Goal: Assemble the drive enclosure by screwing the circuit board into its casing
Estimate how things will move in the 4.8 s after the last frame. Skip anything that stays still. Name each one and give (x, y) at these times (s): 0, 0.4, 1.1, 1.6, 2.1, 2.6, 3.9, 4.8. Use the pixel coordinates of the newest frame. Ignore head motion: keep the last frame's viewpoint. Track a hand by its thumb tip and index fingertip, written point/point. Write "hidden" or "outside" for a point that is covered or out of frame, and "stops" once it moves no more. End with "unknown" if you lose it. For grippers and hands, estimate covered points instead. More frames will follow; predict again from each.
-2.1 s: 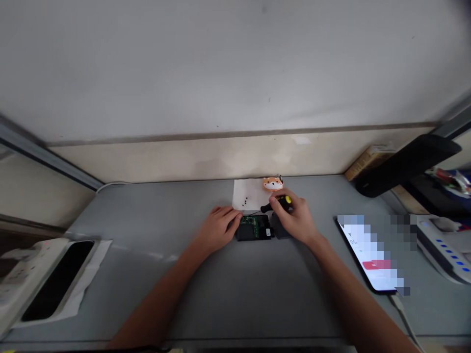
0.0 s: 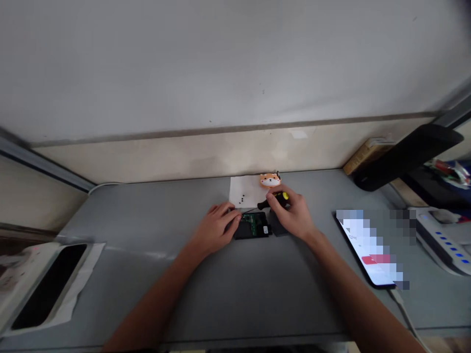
black and yellow screwdriver: (273, 201) (273, 202) (273, 202) (272, 202) (275, 201) (276, 200) (271, 204) (250, 197)
right hand: (266, 194)/(268, 198) (265, 195)/(266, 199) (266, 196)/(266, 199) (265, 196)/(267, 200) (268, 193)/(270, 198) (271, 191)/(272, 197) (264, 198)/(267, 203) (237, 186)/(251, 194)

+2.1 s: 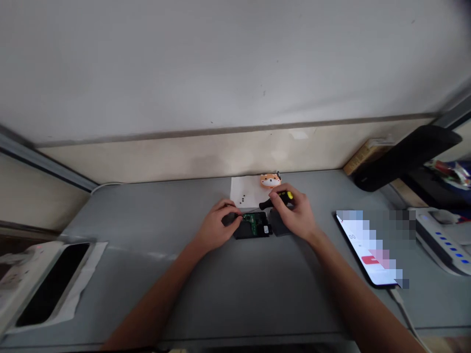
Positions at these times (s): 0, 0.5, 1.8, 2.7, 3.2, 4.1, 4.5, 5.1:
black and yellow screwdriver: (275, 201) (277, 199) (272, 204) (251, 197) (253, 193) (258, 194) (306, 184) (290, 227)
left hand: (239, 215)/(242, 216) (239, 214)/(241, 214) (237, 215)/(243, 218) (237, 215)/(242, 218) (236, 215)/(242, 217) (240, 219)/(243, 218) (242, 234)/(245, 213) (242, 240)/(246, 215)
right hand: (269, 193)/(271, 198) (271, 191)/(273, 197) (265, 198)/(268, 203) (238, 186)/(252, 194) (267, 174)/(252, 180) (253, 181)/(251, 181) (288, 188)/(280, 184) (281, 238)/(271, 216)

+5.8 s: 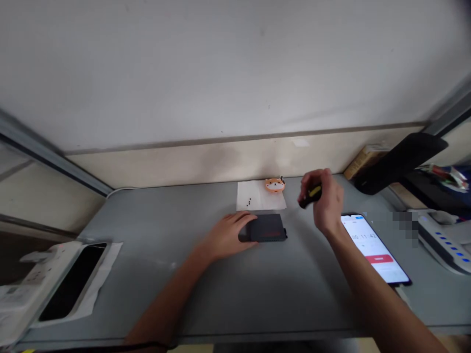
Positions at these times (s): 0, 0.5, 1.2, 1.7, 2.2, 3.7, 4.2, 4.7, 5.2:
black and yellow screwdriver: (309, 197) (316, 201) (279, 196) (285, 193) (286, 202) (278, 198) (290, 195) (299, 202) (298, 203)
enclosure base with green circuit board: (263, 230) (266, 232) (269, 226) (265, 219) (265, 218) (263, 219) (254, 219) stops
dark gray enclosure cover: (265, 227) (266, 228) (269, 223) (265, 218) (265, 215) (262, 215) (255, 215) (259, 215) (258, 215)
left hand: (256, 243)/(258, 219) (258, 246)/(258, 222) (252, 225)/(257, 219) (248, 217)/(253, 218) (241, 218)/(250, 210) (244, 224)/(252, 224) (239, 222)/(249, 218) (253, 221)/(261, 221) (254, 221)/(264, 218)
right hand: (328, 169)/(302, 186) (321, 175)/(322, 188) (284, 186)/(280, 196) (293, 182)/(285, 193) (293, 184)/(287, 198) (282, 189)/(278, 198) (300, 182)/(293, 193) (306, 187)/(304, 196) (304, 188)/(303, 198)

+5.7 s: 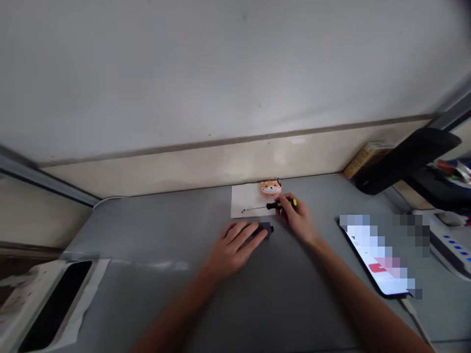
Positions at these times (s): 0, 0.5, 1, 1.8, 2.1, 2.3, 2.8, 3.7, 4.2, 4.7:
black and yellow screwdriver: (276, 205) (281, 202) (291, 197) (289, 207) (282, 211) stops
enclosure base with green circuit board: (257, 230) (254, 233) (258, 240) (258, 231) stops
dark gray enclosure cover: (258, 227) (254, 225) (258, 237) (258, 231) stops
left hand: (251, 240)/(265, 233) (235, 232)/(241, 228) (243, 233)/(246, 225) (243, 225)/(244, 231) (236, 217)/(244, 226) (229, 219)/(239, 218) (229, 228)/(242, 225) (229, 227)/(241, 224) (228, 227)/(238, 227) (229, 229)/(240, 228)
right hand: (278, 194)/(275, 203) (287, 189)/(281, 199) (300, 184)/(294, 195) (298, 196)/(293, 204) (289, 201)/(284, 208) (289, 201)/(283, 208) (285, 204)/(281, 210) stops

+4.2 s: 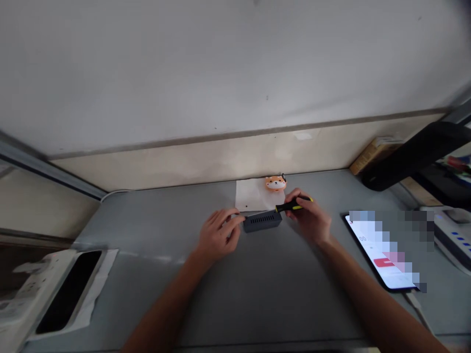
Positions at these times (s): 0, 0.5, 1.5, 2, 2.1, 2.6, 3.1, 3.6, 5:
black and yellow screwdriver: (286, 206) (286, 207) (277, 203) (292, 199) (295, 201) (296, 204) (296, 203) (304, 199) (317, 205)
enclosure base with green circuit board: (262, 222) (262, 222) (261, 222) (247, 222) (248, 222) (250, 223) (250, 223) (255, 225) (262, 225)
dark gray enclosure cover: (262, 222) (262, 222) (261, 222) (247, 222) (248, 222) (251, 223) (252, 223) (255, 225) (262, 226)
left hand: (234, 221)/(244, 221) (235, 222)/(246, 221) (238, 223)/(250, 218) (228, 221)/(240, 217) (231, 222)/(244, 216) (241, 225)/(255, 216) (244, 229)/(259, 219) (249, 236)/(265, 220) (246, 223)/(249, 214)
right hand: (294, 199)/(288, 204) (295, 199)/(289, 205) (279, 194)/(276, 201) (301, 188)/(296, 195) (305, 190)/(302, 197) (303, 194)/(301, 200) (305, 193)/(303, 198) (316, 189)/(311, 193) (322, 190)/(316, 206)

